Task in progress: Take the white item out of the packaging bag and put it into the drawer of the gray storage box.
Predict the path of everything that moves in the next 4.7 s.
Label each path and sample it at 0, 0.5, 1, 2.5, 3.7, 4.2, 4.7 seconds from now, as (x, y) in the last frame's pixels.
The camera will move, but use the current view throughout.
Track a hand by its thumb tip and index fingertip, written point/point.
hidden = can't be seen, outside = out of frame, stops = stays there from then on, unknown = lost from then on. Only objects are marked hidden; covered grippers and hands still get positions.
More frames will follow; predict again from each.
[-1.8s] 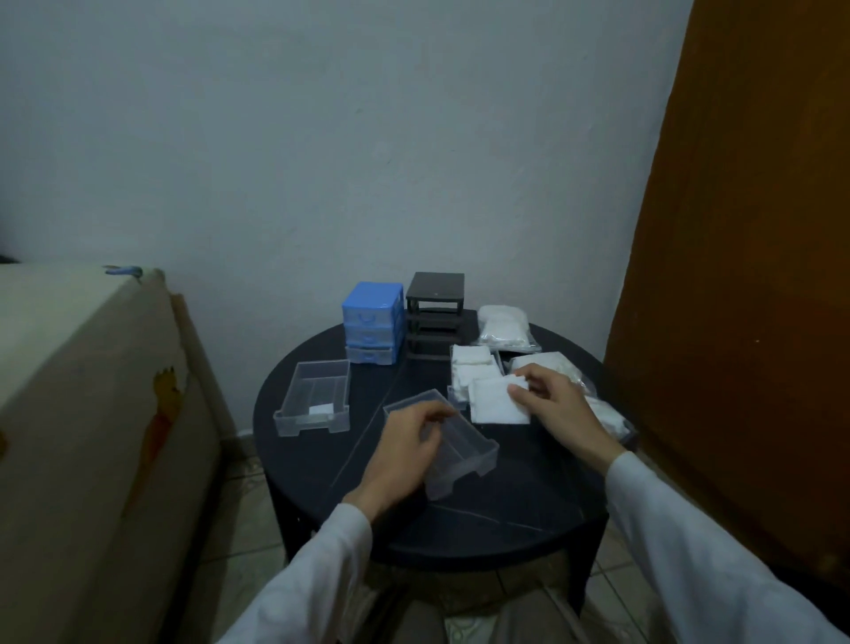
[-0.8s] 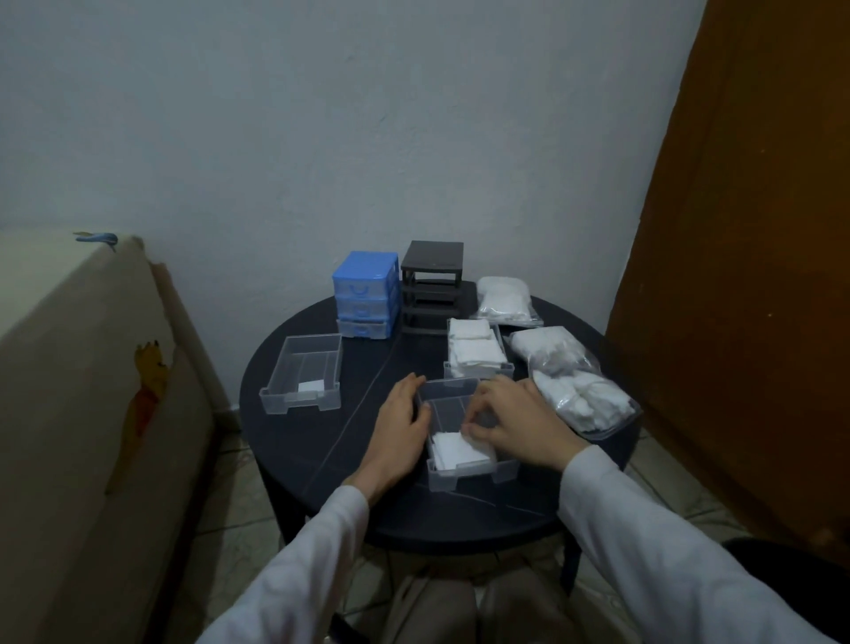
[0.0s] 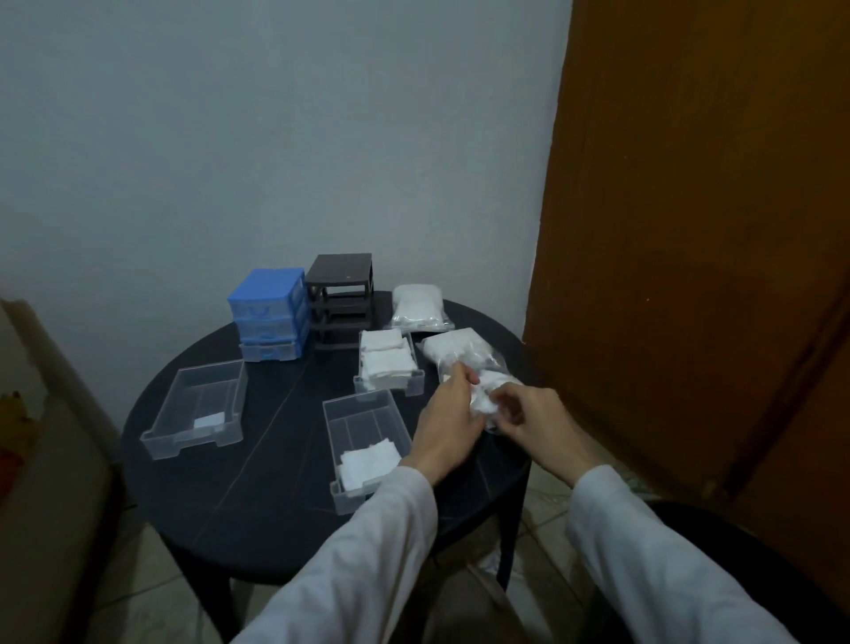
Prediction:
white gauze pad stack: hidden (489, 397) (491, 400) (385, 399) (349, 439) (360, 427) (360, 427)
left hand: (489, 409)/(481, 381) (473, 399)/(474, 380) (481, 400)/(479, 380) (331, 402)/(330, 377) (327, 406)/(334, 392) (316, 382)/(319, 356) (480, 402)/(499, 393)
right hand: (490, 416)/(487, 400) (502, 407)/(498, 402) (493, 407)/(490, 396) (400, 382)/(391, 377) (350, 434)/(340, 421) (408, 401)/(391, 392) (507, 403)/(495, 402)

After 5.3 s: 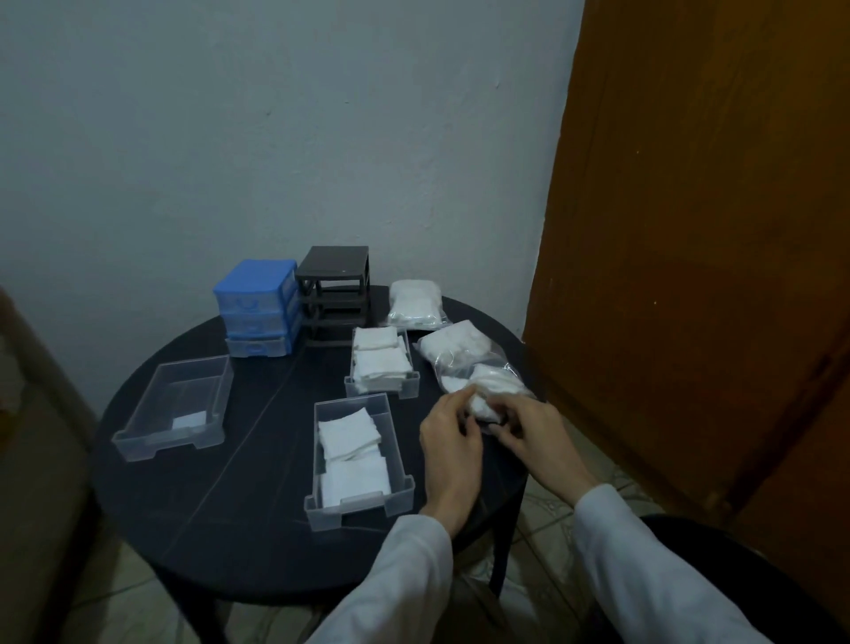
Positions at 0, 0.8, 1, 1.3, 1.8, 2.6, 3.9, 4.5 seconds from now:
clear packaging bag of gauze: (471, 365) (468, 373) (469, 374) (466, 374) (467, 372) (428, 373) stops
white gauze pad stack: hidden (480, 405) (481, 405) (482, 402) (492, 401) (399, 379) (348, 430) (345, 427)
left hand: (468, 416)/(477, 379) (478, 407)/(471, 377) (483, 408)/(474, 376) (467, 411)/(466, 379) (470, 412)/(473, 380) (333, 389)/(345, 358) (313, 410)/(321, 396) (297, 388)/(309, 370)
right hand: (492, 424)/(483, 401) (488, 410)/(481, 404) (491, 409)/(484, 406) (493, 412)/(491, 402) (505, 398)/(503, 390) (415, 365)/(408, 351) (323, 470)/(322, 412) (363, 427)/(340, 404)

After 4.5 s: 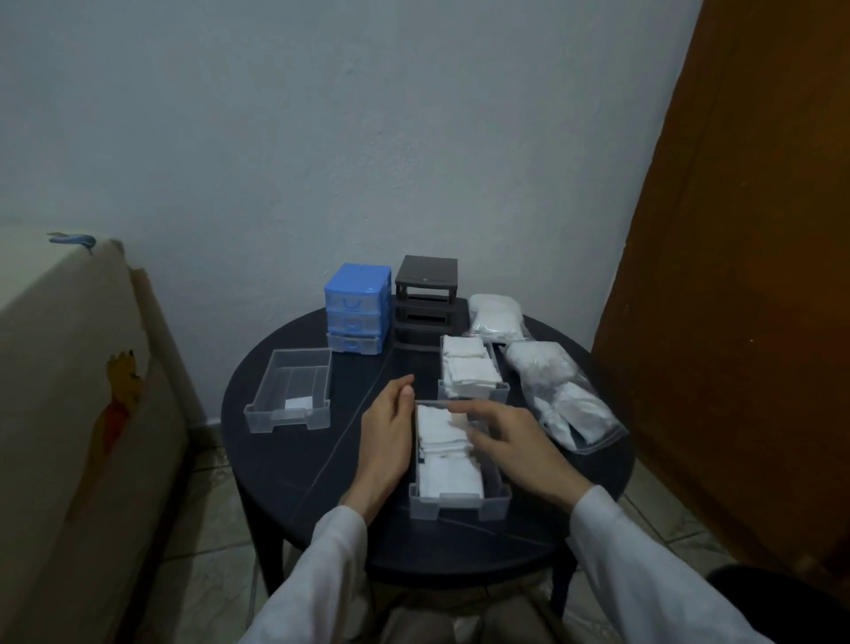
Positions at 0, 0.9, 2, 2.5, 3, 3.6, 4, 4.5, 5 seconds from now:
white gauze pad stack: hidden hidden (587, 431) (595, 434) (592, 434) (596, 429) (615, 406) (501, 432) (447, 465)
left hand: (408, 383)/(416, 368) (540, 418)/(554, 396) (534, 414)/(551, 403) (538, 416)/(557, 404) (542, 415)/(559, 407) (539, 419)/(557, 415) (543, 419)/(567, 404) (416, 403)/(436, 385) (415, 415)/(415, 391)
right hand: (467, 427)/(445, 403) (549, 432)/(548, 424) (584, 429)/(581, 423) (578, 439)/(604, 444) (581, 443)/(596, 446) (590, 429)/(602, 437) (609, 404)/(623, 404) (499, 424)/(534, 415) (458, 452)/(464, 441)

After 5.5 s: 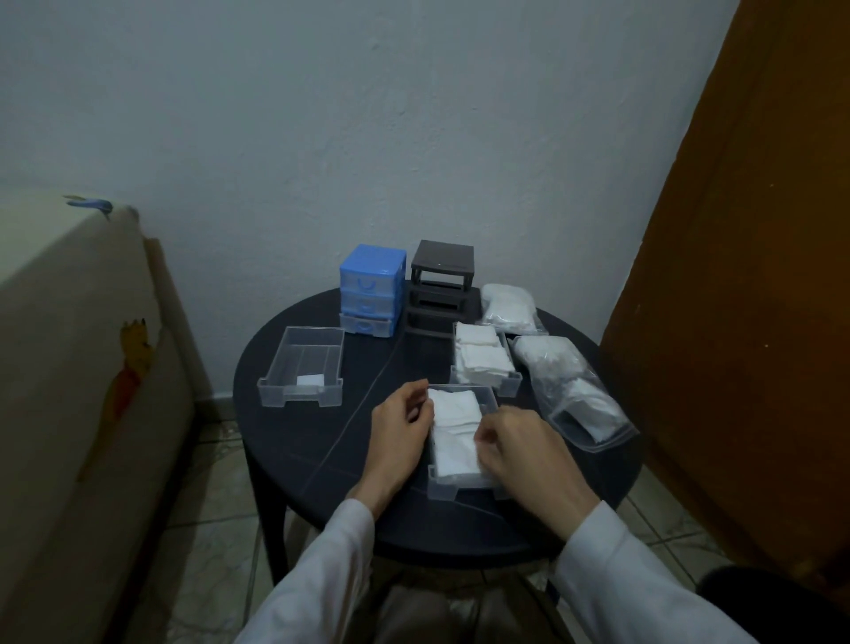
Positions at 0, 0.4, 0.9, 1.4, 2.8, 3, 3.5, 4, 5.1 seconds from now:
white gauze pad stack: (457, 451) (461, 451) (508, 448) stops
white gauze pad stack: hidden hidden hidden hidden (596, 425) (599, 424) (595, 425) (597, 425) (599, 397)
left hand: (426, 397)/(425, 374) (426, 399)/(425, 375) (427, 397)/(426, 372) (561, 389)/(575, 366) (587, 425)/(606, 387) (585, 415)/(610, 389) (584, 436)/(615, 397) (589, 437)/(613, 397) (541, 382)/(565, 365)
right hand: (476, 430)/(472, 431) (433, 462)/(426, 422) (453, 447)/(441, 428) (607, 424)/(598, 412) (613, 440)/(609, 409) (621, 446)/(612, 423) (614, 444)/(607, 432) (613, 470)/(611, 442) (620, 396)/(614, 392)

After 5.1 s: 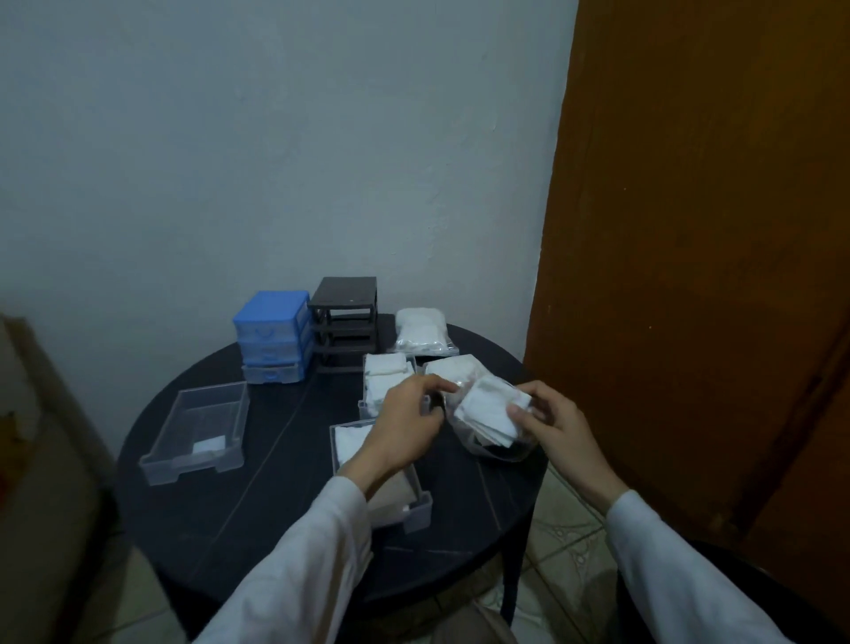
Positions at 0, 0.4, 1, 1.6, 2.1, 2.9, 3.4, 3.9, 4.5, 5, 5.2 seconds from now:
white gauze pad stack: (491, 408) (402, 441) (370, 498) (346, 505) (370, 495) stops
white gauze pad stack: hidden (501, 434) (501, 434) (501, 434) (501, 434) (499, 442) (500, 441) (515, 429) (520, 396) (465, 346) (457, 350)
left hand: (435, 404)/(457, 382) (335, 426)/(343, 400) (336, 447)/(338, 415) (337, 447)/(340, 417) (351, 424)/(359, 395) (482, 432)/(500, 413) (479, 435)/(493, 421) (499, 434)/(507, 404) (499, 392)/(500, 396) (468, 349)/(465, 345) (454, 351)/(454, 346)
right hand: (505, 404)/(501, 401) (416, 422)/(408, 420) (378, 477)/(373, 476) (355, 534)/(333, 474) (416, 461)/(395, 452) (506, 447)/(490, 414) (512, 428)/(503, 421) (528, 421)/(519, 420) (534, 392)/(526, 392) (471, 360)/(470, 351) (462, 361)/(466, 341)

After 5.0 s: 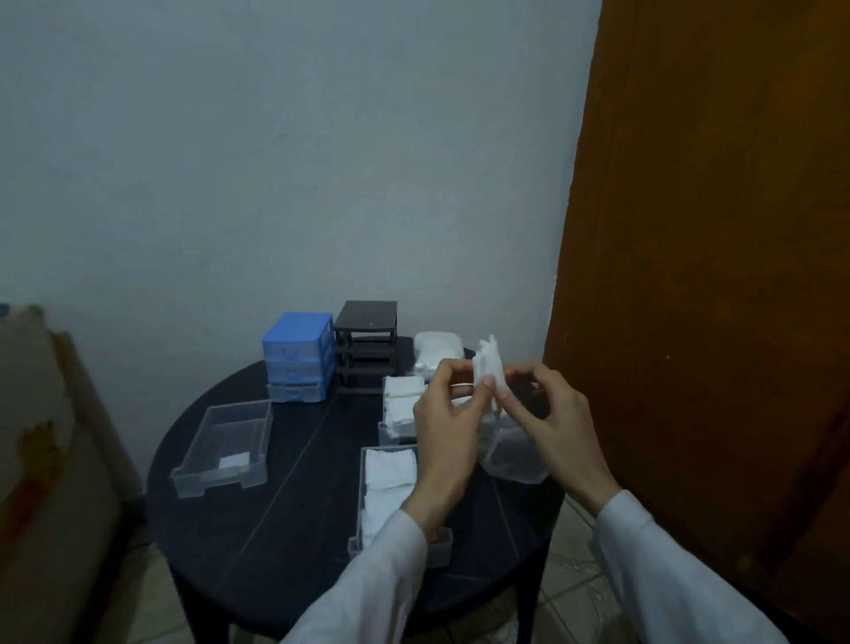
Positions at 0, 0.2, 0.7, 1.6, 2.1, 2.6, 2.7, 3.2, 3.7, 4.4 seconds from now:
white gauze pad stack: (487, 372) (479, 375) (406, 402) (359, 443) (380, 451) (382, 452) (383, 460) (384, 459) (383, 460) (389, 496)
left hand: (490, 374)/(487, 371) (477, 376)/(476, 371) (383, 398)/(390, 389) (350, 429)/(356, 416) (363, 430)/(380, 417) (361, 439)/(372, 426) (364, 440)/(375, 427) (372, 441)/(381, 427) (363, 443)/(375, 428) (390, 470)/(403, 460)
right hand: (493, 385)/(492, 377) (483, 385)/(488, 367) (437, 393)/(430, 385) (399, 420)/(389, 427) (400, 435)/(406, 428) (403, 439)/(407, 432) (400, 452)/(400, 442) (399, 448)/(397, 436) (399, 450)/(404, 432) (421, 456)/(401, 442)

